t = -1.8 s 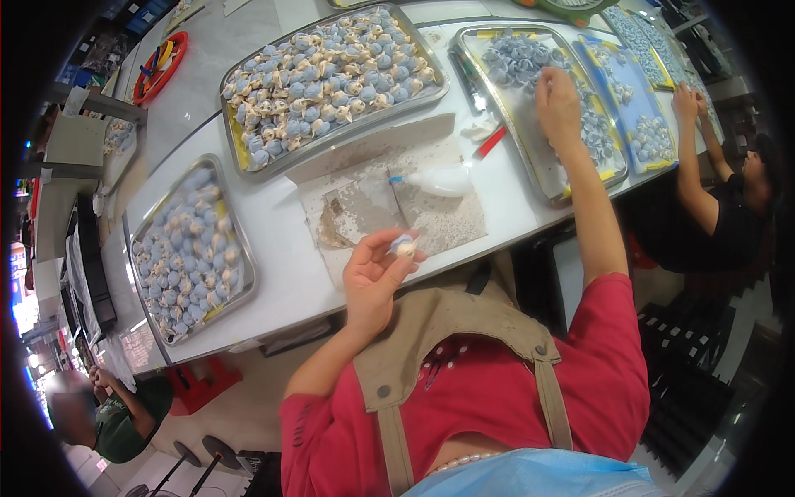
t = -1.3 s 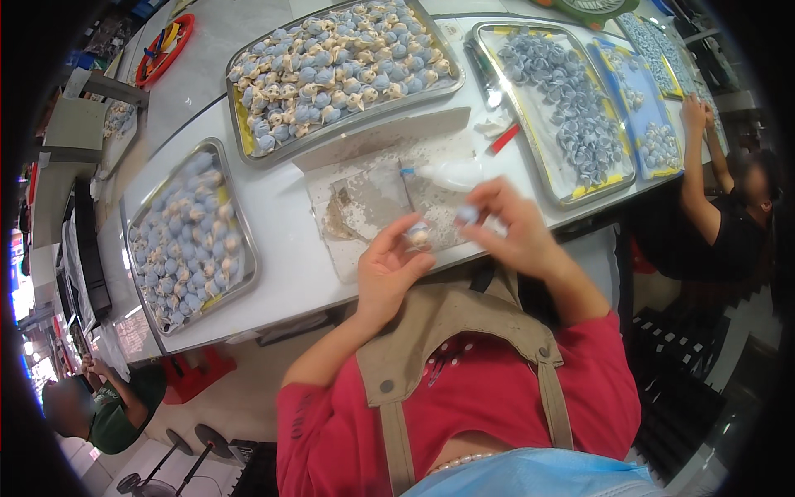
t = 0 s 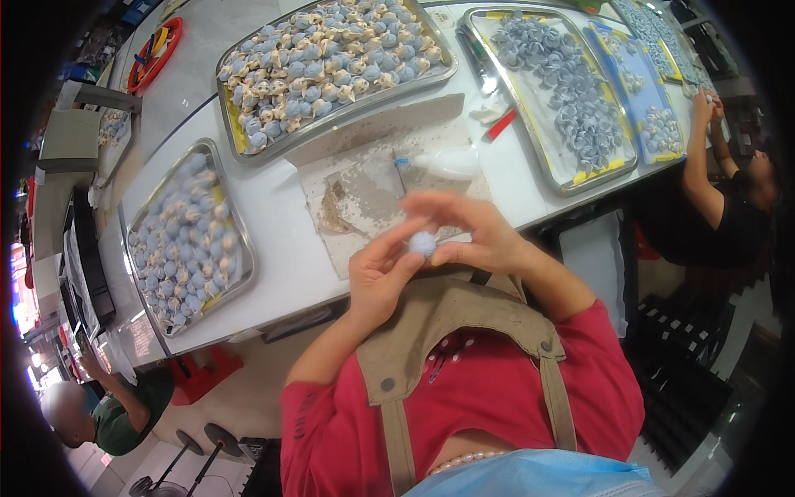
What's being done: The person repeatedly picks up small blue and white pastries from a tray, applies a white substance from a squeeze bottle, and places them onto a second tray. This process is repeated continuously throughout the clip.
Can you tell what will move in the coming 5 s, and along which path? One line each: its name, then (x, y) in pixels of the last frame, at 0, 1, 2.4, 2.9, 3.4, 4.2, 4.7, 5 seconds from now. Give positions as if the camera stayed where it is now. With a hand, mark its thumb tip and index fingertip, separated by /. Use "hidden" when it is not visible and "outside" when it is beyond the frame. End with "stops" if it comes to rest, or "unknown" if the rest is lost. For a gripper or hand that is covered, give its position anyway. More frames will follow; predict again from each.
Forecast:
white squeeze bottle with blue tip: (445, 164) (445, 164) (472, 169) (482, 240) (480, 239) (489, 221) (453, 164) (453, 164)
small blue and cream ball: (421, 245) (314, 243) hidden hidden hidden hidden hidden hidden
small blue cap: (422, 242) (315, 242) hidden hidden hidden hidden hidden hidden
small blue and cream ball: hidden hidden (418, 235) (406, 239) (405, 241) (395, 236) (394, 242) (407, 238)
left hand: (419, 254)/(419, 222) (327, 251)/(309, 233) (403, 244)/(411, 216) (418, 256)/(404, 226) (417, 254)/(400, 226) (400, 246)/(386, 223) (405, 258)/(384, 231) (416, 251)/(400, 224)
right hand: (432, 252)/(418, 204) (418, 231)/(403, 201) (474, 189)/(484, 167) (470, 250)/(496, 224) (467, 249)/(494, 225) (477, 223)/(497, 205) (520, 123)/(527, 118) (547, 80)/(557, 67)

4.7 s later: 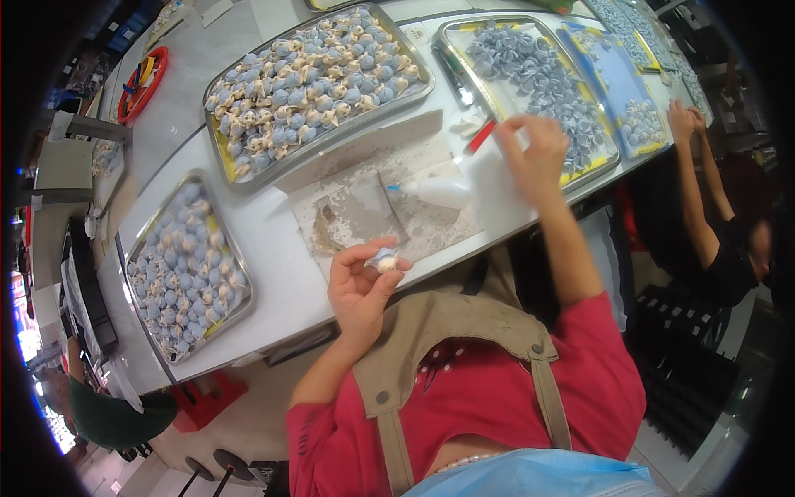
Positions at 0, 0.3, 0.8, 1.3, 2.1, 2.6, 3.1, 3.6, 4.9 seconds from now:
white squeeze bottle with blue tip: (437, 191) (437, 191) (437, 191) (437, 191) (437, 191) (437, 191) (437, 191) (435, 186) (460, 251)
small blue and cream ball: (384, 260) (397, 255) (407, 240) (400, 247) (418, 272) (295, 274) hidden hidden hidden
small blue cap: hidden hidden (419, 236) (401, 245) (418, 271) (295, 273) hidden hidden hidden
small blue and cream ball: hidden hidden hidden hidden hidden hidden hidden (354, 247) (389, 257)
left hand: (396, 274)/(374, 250) (406, 267)/(389, 243) (395, 247)/(399, 228) (406, 260)/(399, 232) (416, 285)/(419, 260) (295, 283)/(282, 264) (277, 146)/(274, 126) (357, 251)/(348, 223) (398, 267)/(385, 242)
right hand: (499, 133)/(506, 127) (524, 86)/(532, 72) (424, 245)/(428, 220) (423, 254)/(419, 245) (424, 295)/(401, 254) (383, 259)/(370, 229) (455, 183)/(465, 155) (448, 197)/(451, 169) (453, 260)/(472, 232)

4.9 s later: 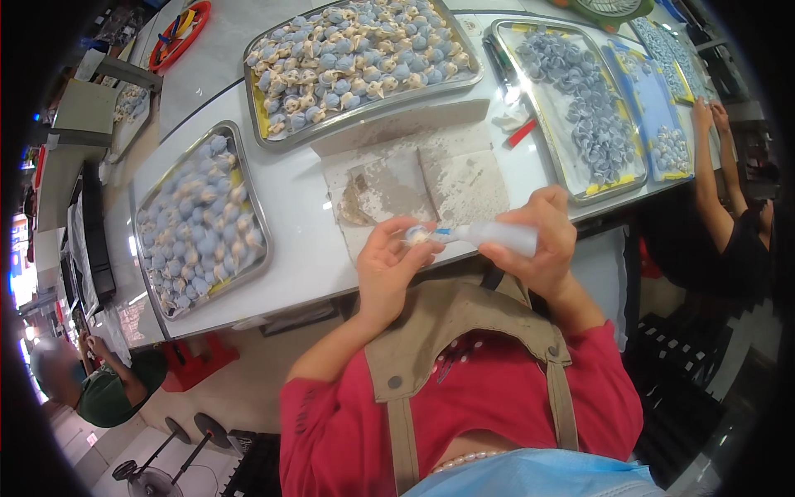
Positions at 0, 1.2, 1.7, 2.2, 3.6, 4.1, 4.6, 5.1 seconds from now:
white squeeze bottle with blue tip: (497, 236) (487, 162) (487, 162) (487, 162) (487, 162) (487, 162) (490, 171) (486, 162)
small blue and cream ball: (417, 236) (434, 243) (436, 234) (436, 229) (275, 234) hidden hidden hidden
small blue cap: hidden hidden (445, 232) (437, 227) (276, 233) hidden hidden hidden
stained cardboard sheet: (412, 180) (412, 180) (412, 180) (412, 180) (412, 180) (412, 180) (440, 197) (431, 181)
left hand: (425, 247)/(415, 220) (427, 246)/(434, 224) (444, 252)/(440, 216) (436, 241)/(435, 212) (291, 239)/(273, 219) (273, 124)/(276, 98) (364, 199)/(362, 182) (437, 306)/(442, 292)
right hand: (483, 246)/(507, 221) (570, 113)/(581, 111) (467, 245)/(464, 230) (455, 243)/(455, 232) (415, 236)/(406, 196) (498, 165)/(501, 144) (483, 181)/(502, 160) (479, 173)/(497, 155)

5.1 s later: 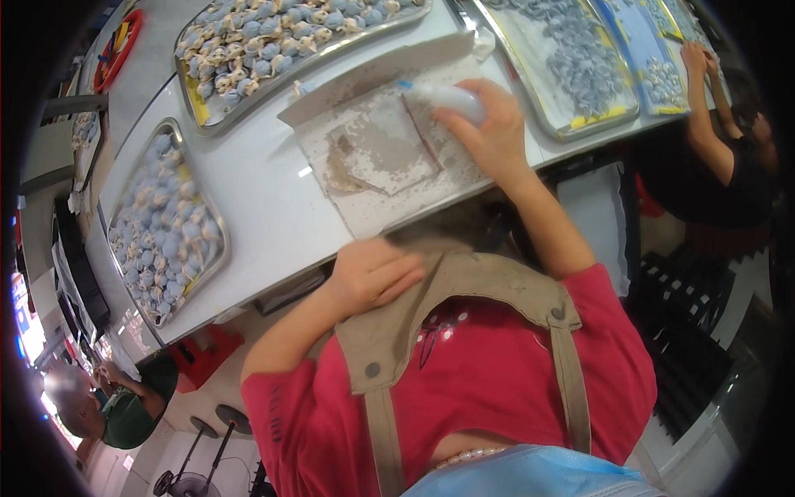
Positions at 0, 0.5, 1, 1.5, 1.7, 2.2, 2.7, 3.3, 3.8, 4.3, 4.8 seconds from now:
white squeeze bottle with blue tip: (450, 101) (449, 96) (445, 95) (467, 99) (459, 104) (479, 122) (478, 176) (477, 174) (476, 169) (453, 117) (456, 106)
small blue and cream ball: (423, 239) (433, 244) (441, 249) (382, 199) (362, 195) (381, 175) (389, 186) (392, 186) (389, 187) (378, 185) (405, 184)
left hand: (414, 269)/(417, 252) (400, 186)/(389, 165) (446, 259)/(446, 232) (378, 209)/(380, 181) (360, 205)/(361, 178) (387, 191)/(377, 158) (399, 202)/(389, 170) (397, 199)/(386, 170) (393, 198)/(383, 170) (381, 197)/(369, 170) (408, 198)/(396, 168)
right hand: (443, 114)/(462, 91) (441, 108)/(459, 86) (441, 106)/(457, 82) (459, 110)/(471, 91) (451, 115)/(462, 96) (471, 131)/(482, 111) (461, 189)/(485, 158) (460, 185)/(484, 157) (461, 178)/(484, 152) (468, 119)/(478, 111) (558, 64)/(559, 50)

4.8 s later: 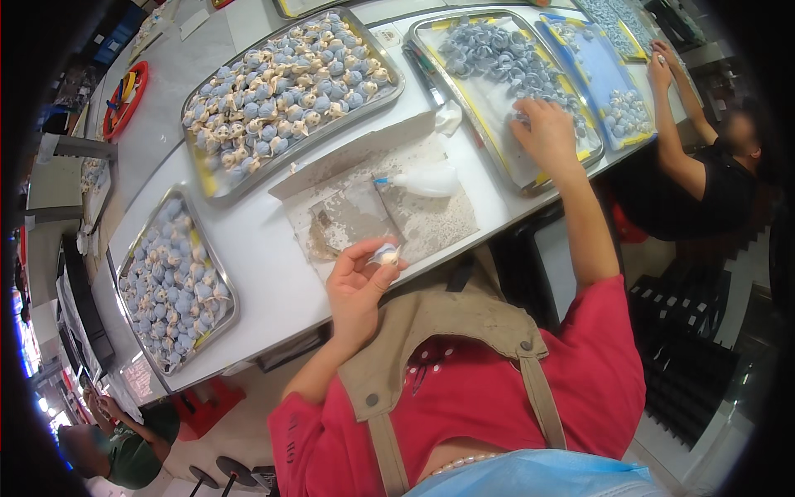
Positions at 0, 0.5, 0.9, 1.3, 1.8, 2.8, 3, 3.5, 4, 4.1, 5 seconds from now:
white squeeze bottle with blue tip: (426, 181) (426, 181) (426, 181) (426, 181) (426, 181) (426, 181) (426, 181) (426, 181) (426, 181) (428, 179) (443, 249)
small blue and cream ball: (386, 255) (390, 251) (382, 255) (391, 264) (399, 278) (346, 277) (351, 278) (194, 271) hidden hidden hidden
small blue cap: hidden (411, 246) (383, 253) (392, 263) (398, 277) (346, 276) (350, 277) (194, 270) hidden hidden hidden
small blue and cream ball: hidden hidden hidden hidden hidden hidden hidden hidden (217, 183) (222, 197) (366, 263)
left hand: (390, 267)/(379, 241) (382, 261)/(382, 235) (385, 265)/(381, 237) (392, 275)/(392, 247) (395, 291)/(398, 265) (363, 292)/(302, 246) (360, 289)/(314, 248) (198, 250)/(188, 244) (217, 190)/(213, 176) (218, 207)/(216, 191) (376, 274)/(366, 245)
right hand: (519, 121)/(519, 107) (415, 251)/(413, 224) (403, 266)/(399, 251) (402, 266)/(395, 242) (405, 292)/(385, 261) (364, 283)/(334, 264) (366, 283)/(340, 263) (425, 191)/(418, 179) (441, 185)/(439, 167) (439, 184)/(439, 161) (435, 259)/(453, 232)

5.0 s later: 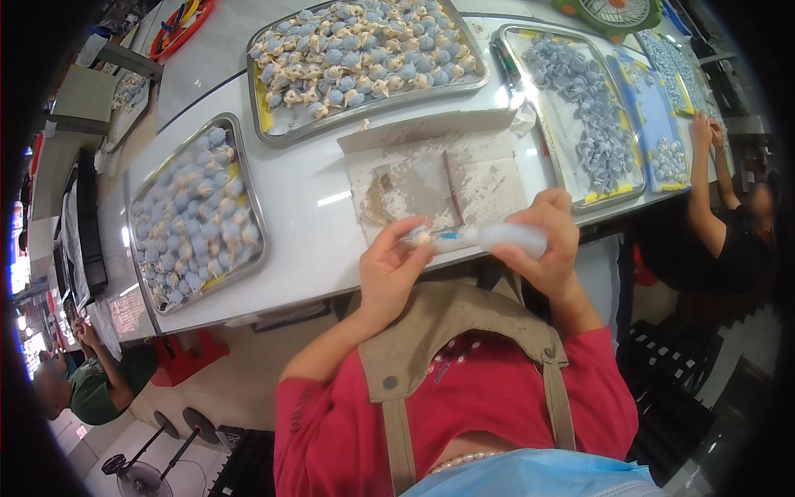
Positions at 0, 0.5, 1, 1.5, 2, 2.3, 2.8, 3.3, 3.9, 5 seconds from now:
white squeeze bottle with blue tip: (507, 237) (494, 242) (499, 236) (501, 197) (490, 178) stops
small blue and cream ball: (419, 236) (420, 239) (423, 237) (420, 238) (435, 248) (447, 239) (437, 235) (443, 232) (441, 235) (438, 267)
small blue cap: hidden hidden hidden hidden (582, 150) (577, 126) (576, 127) (464, 232) (442, 233) (438, 266)
left hand: (428, 249)/(422, 219) (431, 252)/(424, 220) (429, 247)/(423, 221) (421, 249)/(421, 220) (431, 259)/(436, 227) (448, 254)/(448, 218) (442, 251)/(440, 217) (450, 253)/(446, 212) (442, 249)/(441, 218) (433, 280)/(441, 257)
right hand: (495, 247)/(518, 224) (478, 254)/(504, 229) (486, 244)/(509, 223) (497, 202)/(510, 188) (583, 152)/(585, 138) (568, 137)/(572, 122) (576, 133)/(583, 116) (482, 236)/(478, 215) (462, 251)/(461, 242) (439, 290)/(427, 250)

